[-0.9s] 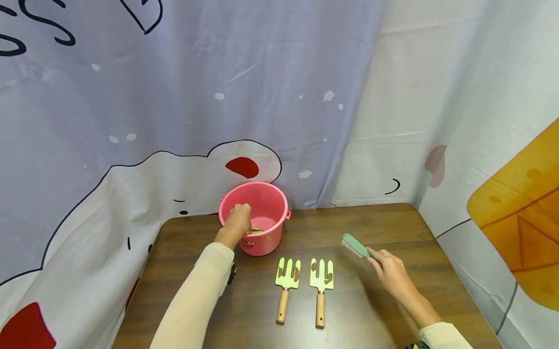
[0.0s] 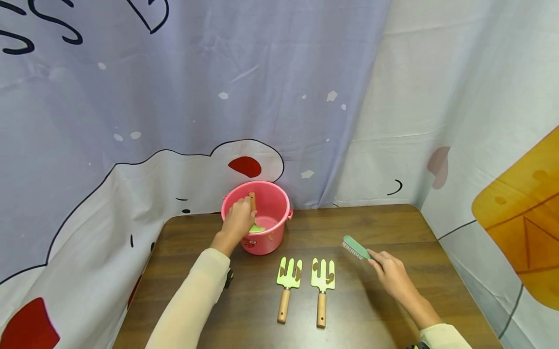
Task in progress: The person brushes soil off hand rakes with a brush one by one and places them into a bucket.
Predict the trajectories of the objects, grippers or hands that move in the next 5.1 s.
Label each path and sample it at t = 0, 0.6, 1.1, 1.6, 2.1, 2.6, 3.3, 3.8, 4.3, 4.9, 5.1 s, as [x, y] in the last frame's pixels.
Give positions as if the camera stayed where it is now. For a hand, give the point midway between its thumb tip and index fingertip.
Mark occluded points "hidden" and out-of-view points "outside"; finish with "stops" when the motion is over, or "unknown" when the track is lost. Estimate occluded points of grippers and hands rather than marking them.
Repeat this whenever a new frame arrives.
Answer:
green hand fork with wooden handle: [287, 288] [287, 288] [287, 288] [287, 288] [287, 289] [288, 288] [283, 284] [275, 279] [274, 272] [275, 259] [277, 254]
green scrub brush: [362, 252] [362, 249] [366, 246] [370, 238] [365, 243] [362, 244] [360, 249] stops
left hand: [254, 206] [267, 209] [282, 241] [287, 276] [289, 285] [286, 292] [278, 286] [270, 279] [269, 270] [272, 258] [272, 253]
right hand: [367, 254] [367, 252] [371, 249] [374, 242] [370, 247] [367, 248] [365, 252] stops

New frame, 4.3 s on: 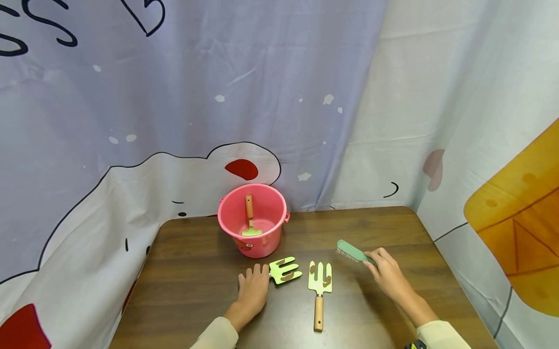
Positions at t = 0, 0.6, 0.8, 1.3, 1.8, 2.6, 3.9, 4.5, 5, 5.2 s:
green hand fork with wooden handle: [271, 275] [272, 262] [274, 257] [284, 245] [292, 240] [297, 238] [293, 240] stops
green scrub brush: [357, 254] [357, 252] [355, 251] [346, 246] [333, 243] [324, 242] [331, 239] [325, 246] [329, 243] [332, 242]
left hand: [266, 273] [269, 261] [269, 256] [278, 247] [284, 242] [290, 239] [285, 239] stops
right hand: [363, 257] [362, 255] [360, 254] [351, 249] [339, 246] [331, 244] [337, 243] [331, 248] [335, 245] [339, 244]

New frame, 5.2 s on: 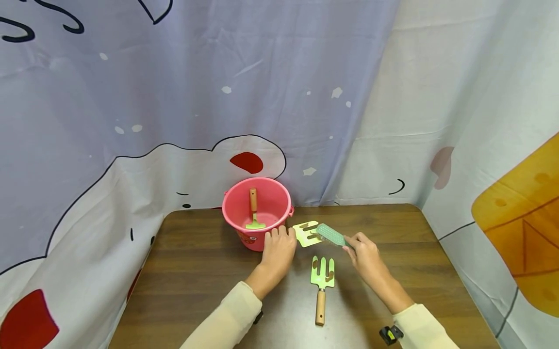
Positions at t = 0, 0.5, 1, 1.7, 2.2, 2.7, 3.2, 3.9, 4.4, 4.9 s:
green scrub brush: [336, 238] [347, 233] [332, 236] [322, 241] [338, 236] [339, 232] [321, 233] [320, 234] [335, 230] [332, 229]
right hand: [343, 240] [352, 236] [338, 239] [328, 243] [344, 240] [344, 236] [327, 236] [327, 236] [340, 233] [338, 233]

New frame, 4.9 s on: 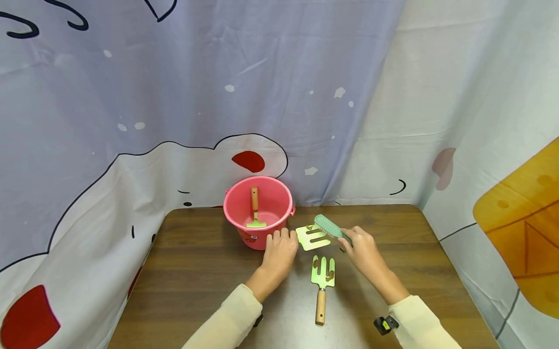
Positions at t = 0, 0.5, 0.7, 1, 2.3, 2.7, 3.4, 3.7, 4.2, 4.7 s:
green hand fork with wooden handle: [299, 239] [301, 241] [301, 241] [300, 241] [296, 240] [298, 242] [295, 241] [294, 241] [289, 234] [273, 218]
green scrub brush: [333, 229] [318, 236] [319, 235] [325, 232] [336, 229] [318, 239] [331, 234] [340, 234] [350, 239] [357, 242]
left hand: [290, 238] [293, 240] [292, 240] [291, 240] [288, 240] [289, 240] [287, 240] [286, 240] [283, 237] [268, 224]
right hand: [339, 233] [324, 239] [326, 238] [331, 236] [342, 233] [326, 242] [337, 238] [346, 238] [356, 244] [362, 246]

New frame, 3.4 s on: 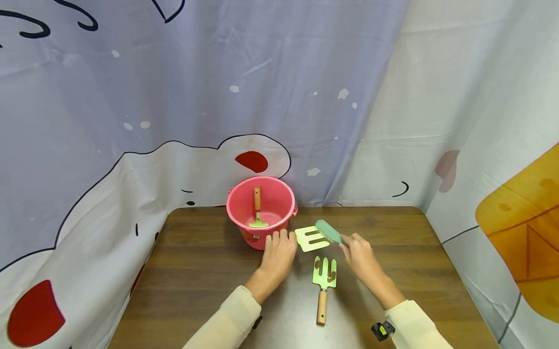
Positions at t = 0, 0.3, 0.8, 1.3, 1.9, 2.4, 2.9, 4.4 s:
green hand fork with wooden handle: [297, 241] [296, 241] [292, 234] [275, 218] [249, 206] [252, 209] [253, 210] [258, 215]
green scrub brush: [333, 235] [342, 235] [352, 240] [359, 243] [360, 245] [361, 246] [363, 248] [365, 252]
left hand: [289, 240] [288, 240] [285, 237] [270, 223] [244, 213] [247, 206] [251, 202] [257, 203]
right hand: [339, 239] [348, 239] [359, 245] [364, 247] [365, 248] [368, 250] [370, 253] [371, 257]

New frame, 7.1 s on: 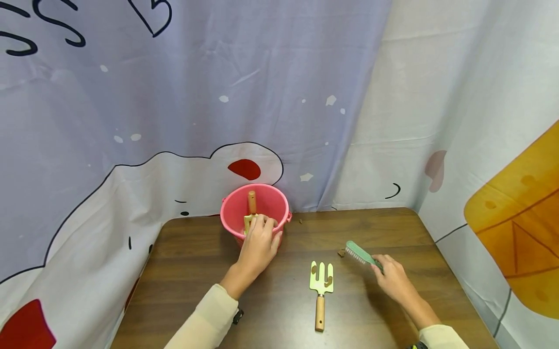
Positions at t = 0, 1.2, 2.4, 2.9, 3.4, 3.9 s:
green hand fork with wooden handle: [321, 295] [321, 295] [318, 293] [309, 291] [297, 285] [294, 280]
left hand: [278, 229] [318, 280] [315, 298] [303, 294] [292, 286] [288, 276]

